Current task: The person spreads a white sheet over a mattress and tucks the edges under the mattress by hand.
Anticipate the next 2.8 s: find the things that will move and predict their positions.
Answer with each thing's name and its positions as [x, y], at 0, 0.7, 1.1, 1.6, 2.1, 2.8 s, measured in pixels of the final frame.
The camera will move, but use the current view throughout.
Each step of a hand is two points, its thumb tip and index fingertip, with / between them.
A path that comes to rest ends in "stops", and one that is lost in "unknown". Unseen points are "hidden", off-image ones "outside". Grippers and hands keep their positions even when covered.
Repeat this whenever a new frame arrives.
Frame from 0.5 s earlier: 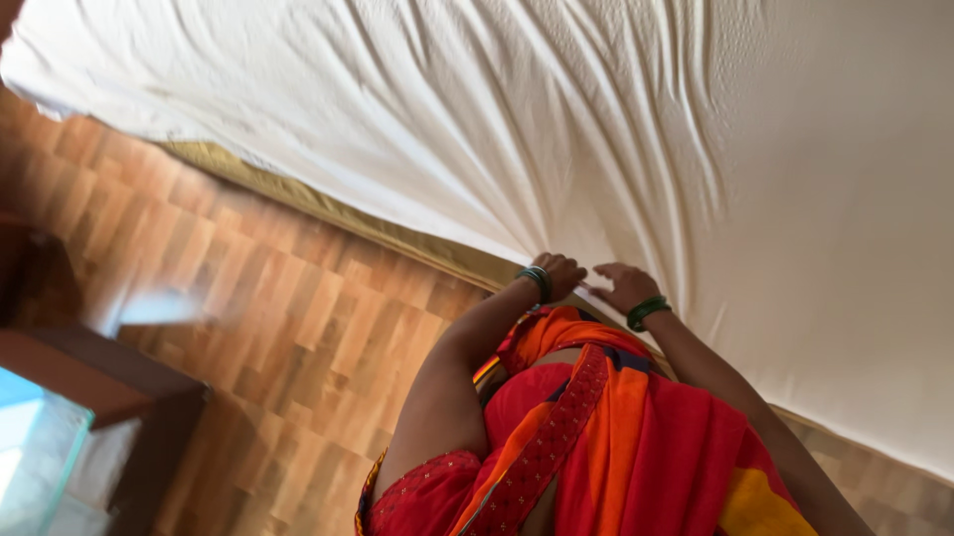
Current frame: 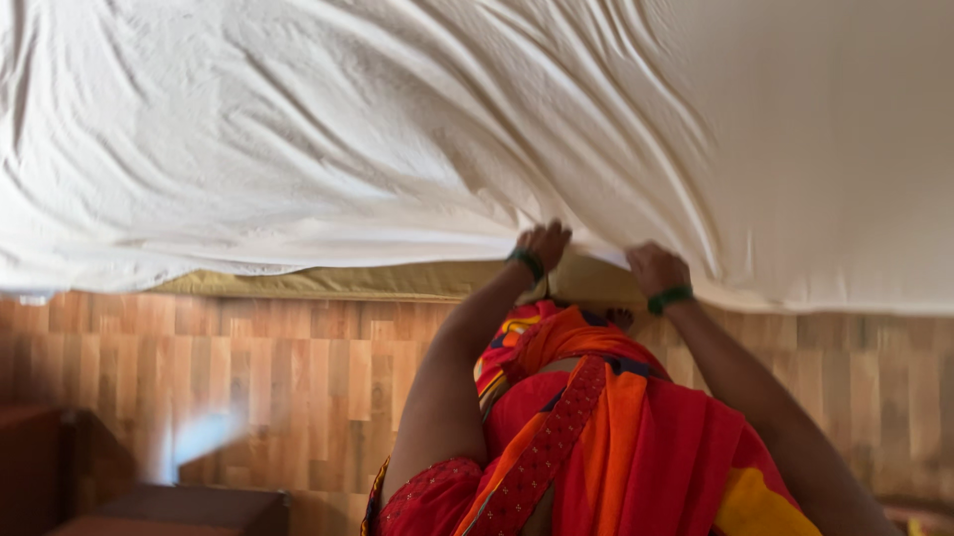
white bed sheet: [492, 134] [516, 168] [509, 198] [490, 157] [429, 106] [410, 116]
left hand: [561, 244]/[566, 236] [494, 289]/[498, 284] [491, 307]/[494, 301] [498, 291]/[494, 287] [537, 250]/[529, 225] [540, 279]/[527, 258]
right hand: [630, 256]/[630, 256] [592, 304]/[594, 304] [595, 317]/[601, 317] [578, 319]/[583, 309] [565, 283]/[579, 283] [543, 265]/[556, 248]

